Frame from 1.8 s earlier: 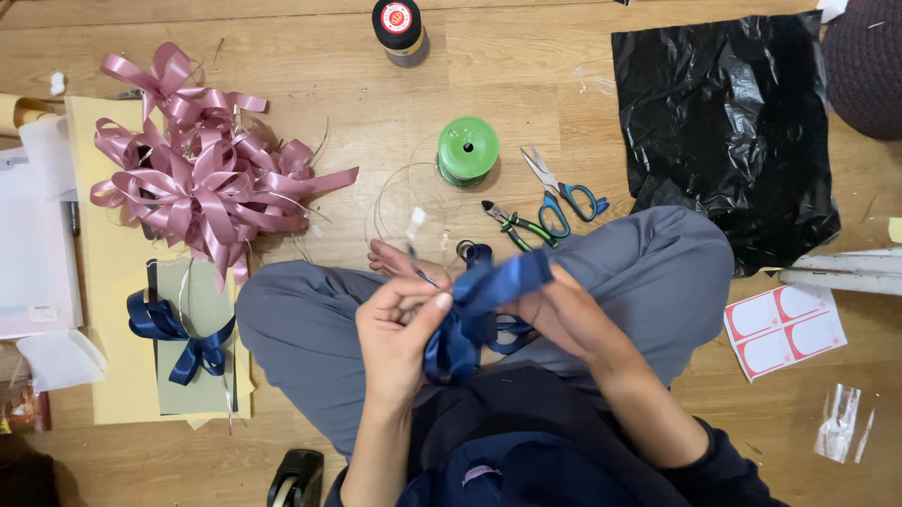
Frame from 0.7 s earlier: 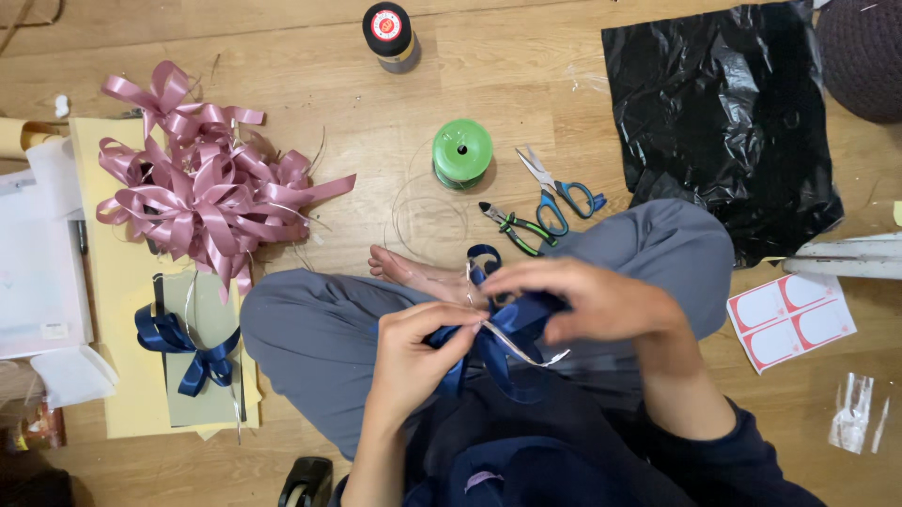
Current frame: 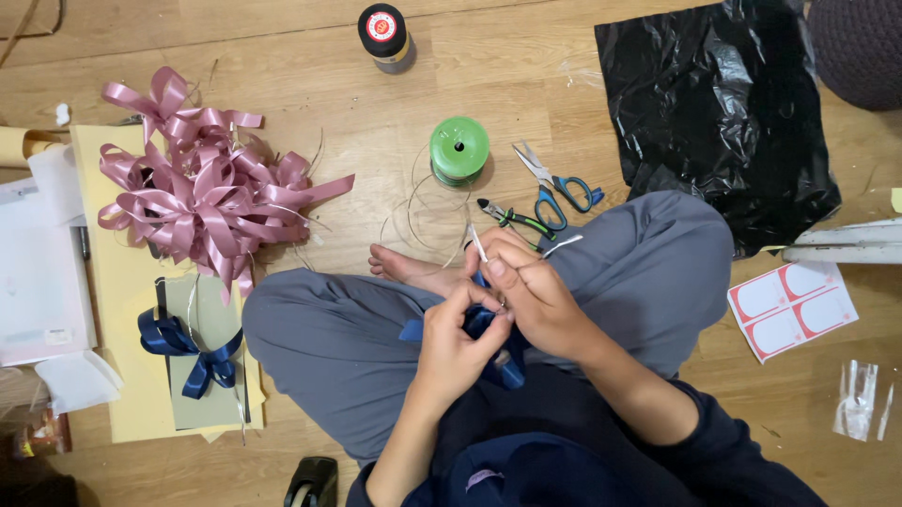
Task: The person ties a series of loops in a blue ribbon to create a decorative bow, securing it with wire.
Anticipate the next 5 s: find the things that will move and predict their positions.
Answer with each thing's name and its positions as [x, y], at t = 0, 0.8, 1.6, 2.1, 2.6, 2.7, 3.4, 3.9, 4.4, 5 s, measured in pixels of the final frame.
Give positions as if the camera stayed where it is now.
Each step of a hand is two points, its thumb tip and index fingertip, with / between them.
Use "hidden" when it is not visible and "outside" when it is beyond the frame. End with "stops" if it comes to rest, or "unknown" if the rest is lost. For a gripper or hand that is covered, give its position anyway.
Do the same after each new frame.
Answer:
navy blue ribbon bow: [486, 335] [457, 277] [530, 326] [516, 331] [520, 388] [521, 369] [538, 385] [490, 344] [450, 319] [437, 316]
silver twist-tie wire: [486, 265] hidden [504, 234] [501, 224] [519, 267] [544, 242] [603, 255] [628, 248] [552, 347] [544, 338]
left hand: [510, 314]/[497, 308] [418, 256]/[430, 275] [508, 289]/[496, 275] [522, 314]/[545, 334] [542, 371]/[552, 355] [532, 359]/[547, 343] [557, 373]/[560, 379] [545, 363]/[518, 350] [534, 343]/[521, 341] [528, 335]/[530, 333]
right hand: [490, 256]/[495, 295] [464, 329]/[461, 314] [499, 218]/[490, 246] [498, 221]/[511, 248] [529, 276]/[543, 308] [556, 249]/[560, 286] [618, 269]/[617, 310] [641, 263]/[634, 305] [531, 319]/[538, 337] [543, 349]/[535, 350]

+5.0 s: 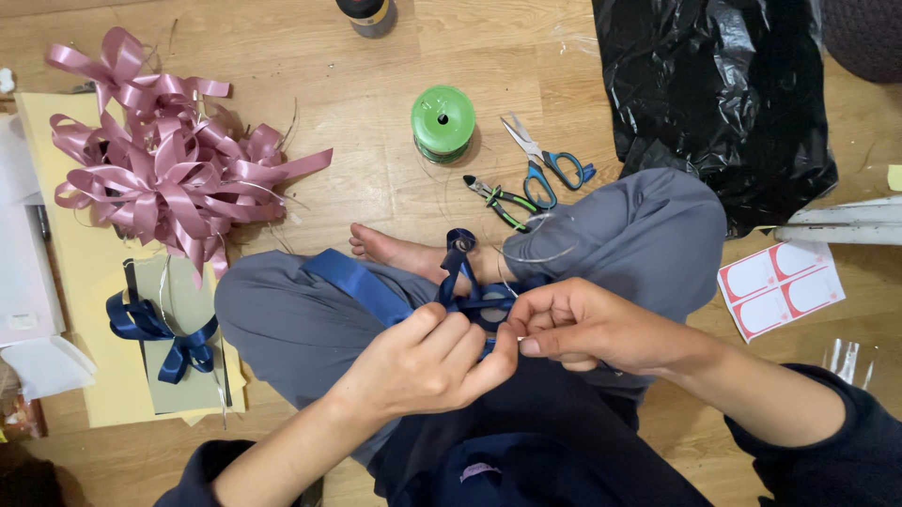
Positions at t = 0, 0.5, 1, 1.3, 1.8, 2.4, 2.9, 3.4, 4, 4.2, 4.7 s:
navy blue ribbon bow: [402, 317] [403, 319] [411, 326] [411, 320] [408, 319] [465, 397] [455, 339] [479, 446] [487, 391] [482, 375] [457, 321]
silver twist-tie wire: [521, 335] [513, 322] [519, 345] [550, 294] [571, 293] [585, 281] [573, 278] [604, 317] [559, 290] [531, 290] [464, 275]
left hand: [500, 338]/[503, 334] [496, 337]/[494, 326] [501, 359]/[501, 345] [502, 338]/[500, 345] [504, 344]/[491, 345] [486, 360]/[497, 295] [499, 337]/[504, 332] [523, 429]/[534, 426] [510, 359]/[520, 347] [508, 325]/[511, 337] [438, 273]/[447, 270]
right hand: [519, 347]/[511, 348] [513, 329]/[516, 333] [515, 354]/[517, 356] [519, 348]/[537, 363] [523, 346]/[545, 364] [507, 343]/[532, 359] [529, 343]/[527, 336] [548, 385]/[563, 405] [531, 345]/[534, 346] [511, 333]/[506, 328] [476, 293]/[490, 290]

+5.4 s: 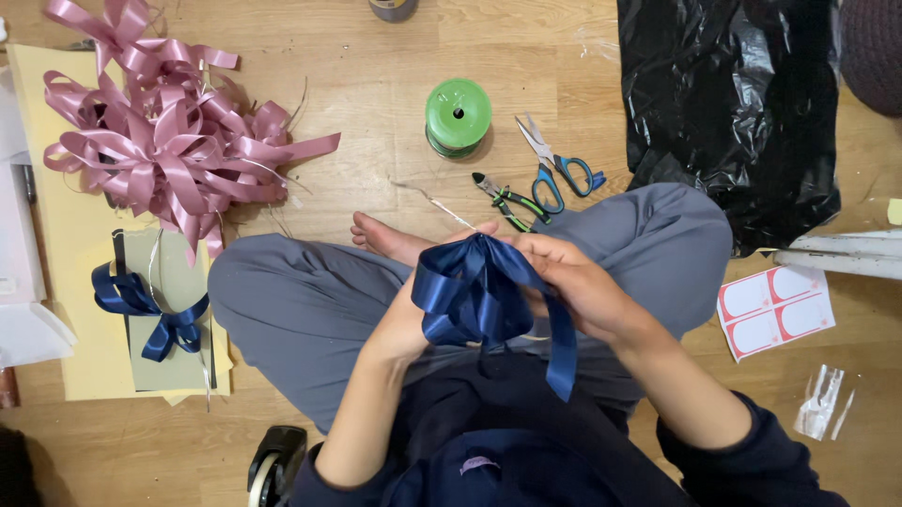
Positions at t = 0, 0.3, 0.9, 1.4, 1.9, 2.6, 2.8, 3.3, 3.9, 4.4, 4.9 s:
navy blue ribbon bow: [479, 289] [473, 251] [507, 234] [528, 256] [490, 259] [458, 239] [452, 232] [442, 225] [405, 230] [378, 236] [298, 244]
silver twist-tie wire: [458, 220] [405, 184] [569, 140] [496, 150] [538, 175] hidden hidden hidden hidden hidden hidden
left hand: [472, 275]/[467, 211] [440, 252]/[452, 243] [437, 229]/[456, 200] [492, 261]/[514, 252] [516, 268]/[498, 237] [456, 239]/[448, 238] [452, 226]/[448, 234] [431, 225]/[433, 223] [396, 228]/[396, 246] [387, 242]/[398, 240] [302, 257]/[215, 208]
right hand: [515, 256]/[508, 272] [495, 250]/[490, 230] [583, 214]/[565, 217] [589, 197]/[574, 205] [568, 198]/[557, 215] [538, 242]/[534, 238] [543, 246]/[544, 259] [489, 281]/[506, 300] [513, 246]/[526, 265] [494, 283]/[487, 241] [449, 304]/[440, 288]

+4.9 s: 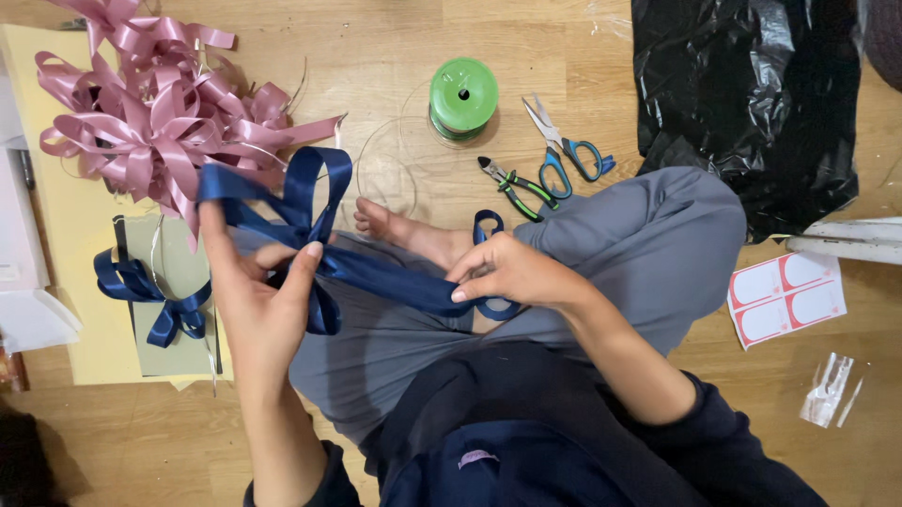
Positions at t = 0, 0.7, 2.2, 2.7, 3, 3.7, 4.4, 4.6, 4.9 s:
navy blue ribbon bow: [299, 237] [253, 260] [391, 231] [282, 240] [302, 254] [333, 236] [260, 231] [296, 228] [335, 214]
silver twist-tie wire: hidden [289, 223] [266, 177] [265, 181] [265, 184] [273, 175] [273, 169] hidden hidden
blue-handled scissors: [558, 145] [558, 145] [558, 145] [558, 145] [558, 145] [558, 145] [553, 148] [549, 219] [446, 301]
left hand: [303, 250]/[213, 200] [260, 280]/[267, 253] [409, 249]/[403, 221] [339, 241]/[313, 223] [386, 293]/[375, 270] [388, 255]/[371, 239] [332, 239]/[310, 222] [352, 217]/[330, 202] [386, 217]/[370, 204]
right hand: [453, 297]/[445, 281] [387, 319]/[384, 320] [483, 336]/[473, 338] [439, 298]/[435, 299] [398, 309]/[395, 312] [480, 240]/[482, 245] [554, 171]/[564, 173] [552, 227]/[527, 251] [434, 313]/[420, 334]

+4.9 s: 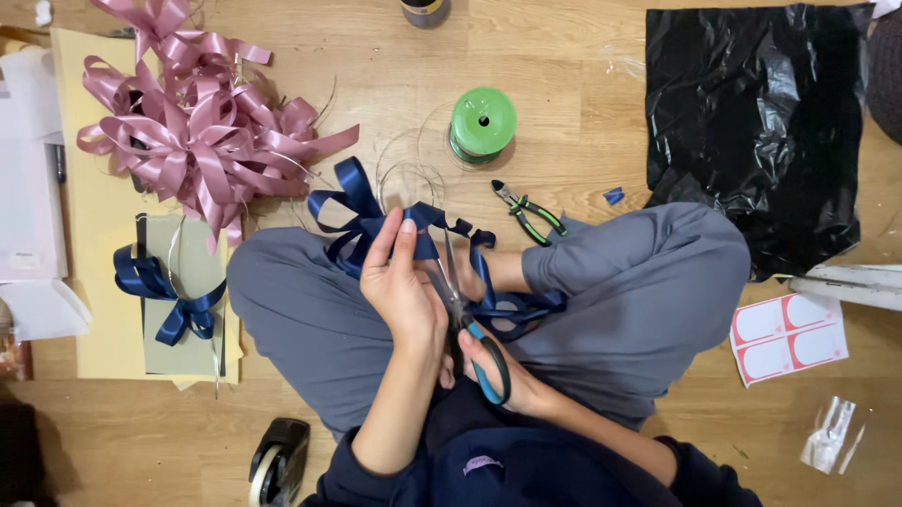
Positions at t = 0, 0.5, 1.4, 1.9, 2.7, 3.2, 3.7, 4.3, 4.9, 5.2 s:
navy blue ribbon bow: [364, 223] [378, 239] [377, 251] [373, 254] [140, 308] [264, 321] [231, 325] [216, 331] [225, 329] [227, 346]
silver twist-tie wire: hidden hidden hidden hidden [230, 282] [305, 298] [294, 303] [274, 310] [275, 309] [242, 318]
blue-handled scissors: [462, 313] [464, 291] [472, 287] [474, 289] [588, 181] [565, 187] stops
green and black wire cutters: [521, 207] [521, 207] [521, 207] [521, 207] [521, 207] [521, 207] [523, 203] [363, 315] [361, 315] [373, 304]
left hand: [411, 229]/[396, 216] [437, 249]/[420, 233] [447, 254]/[423, 234] [448, 255]/[424, 235] [85, 309]/[84, 298] [271, 380]/[277, 367] [167, 416]/[189, 392] [147, 420]/[166, 400] [153, 418]/[173, 398] [127, 442]/[144, 423]
right hand: [449, 324]/[435, 344] [437, 301]/[448, 278] [454, 292]/[459, 294] [459, 287]/[462, 306] [571, 202]/[602, 197] [552, 200]/[557, 196] [537, 209]/[520, 209] [379, 311]/[367, 319] [375, 308]/[372, 325] [383, 322]/[389, 313]

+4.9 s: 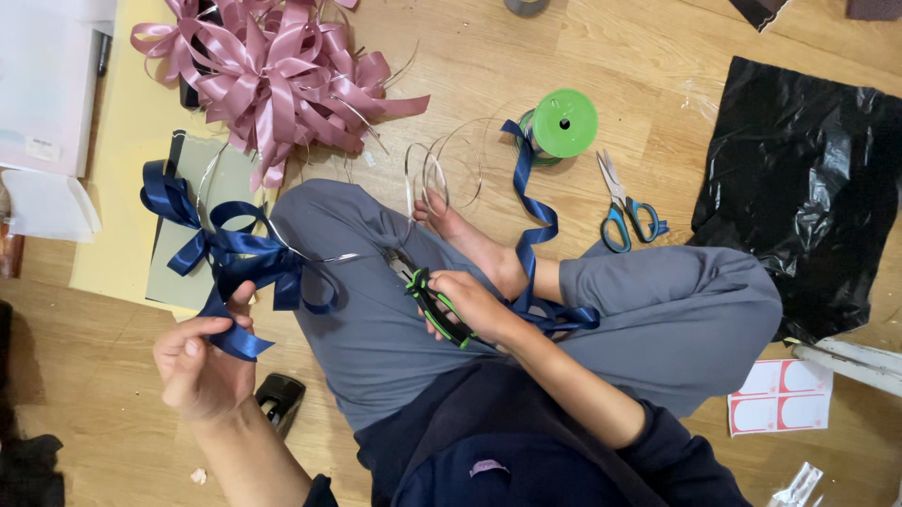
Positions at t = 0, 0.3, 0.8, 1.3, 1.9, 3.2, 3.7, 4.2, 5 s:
navy blue ribbon bow: [257, 268] [257, 286] [123, 244] [176, 188] stops
navy blue ribbon roll: [538, 318] [538, 318] [538, 318] [538, 318] [526, 316] [583, 350] [561, 338] [561, 330] [562, 327]
silver twist-tie wire: [327, 259] [294, 261] [250, 223] [213, 190] stops
green and black wire cutters: [420, 286] [435, 278] [637, 231] [643, 193] [653, 191] stops
left hand: [200, 345]/[222, 328] [172, 365]/[194, 349] [143, 271]/[159, 268] [444, 256]/[443, 233] [518, 249]/[513, 241] [591, 300]/[625, 280] [526, 137]/[553, 138] [547, 168]/[526, 144] [537, 178]/[555, 173]
right hand: [430, 282]/[423, 299] [434, 298]/[443, 290] [630, 235]/[651, 235] [631, 207]/[656, 192] [535, 323]/[539, 319] [645, 342]/[641, 330] [816, 337]/[787, 339] [766, 302]/[764, 280] [685, 301]/[656, 302]

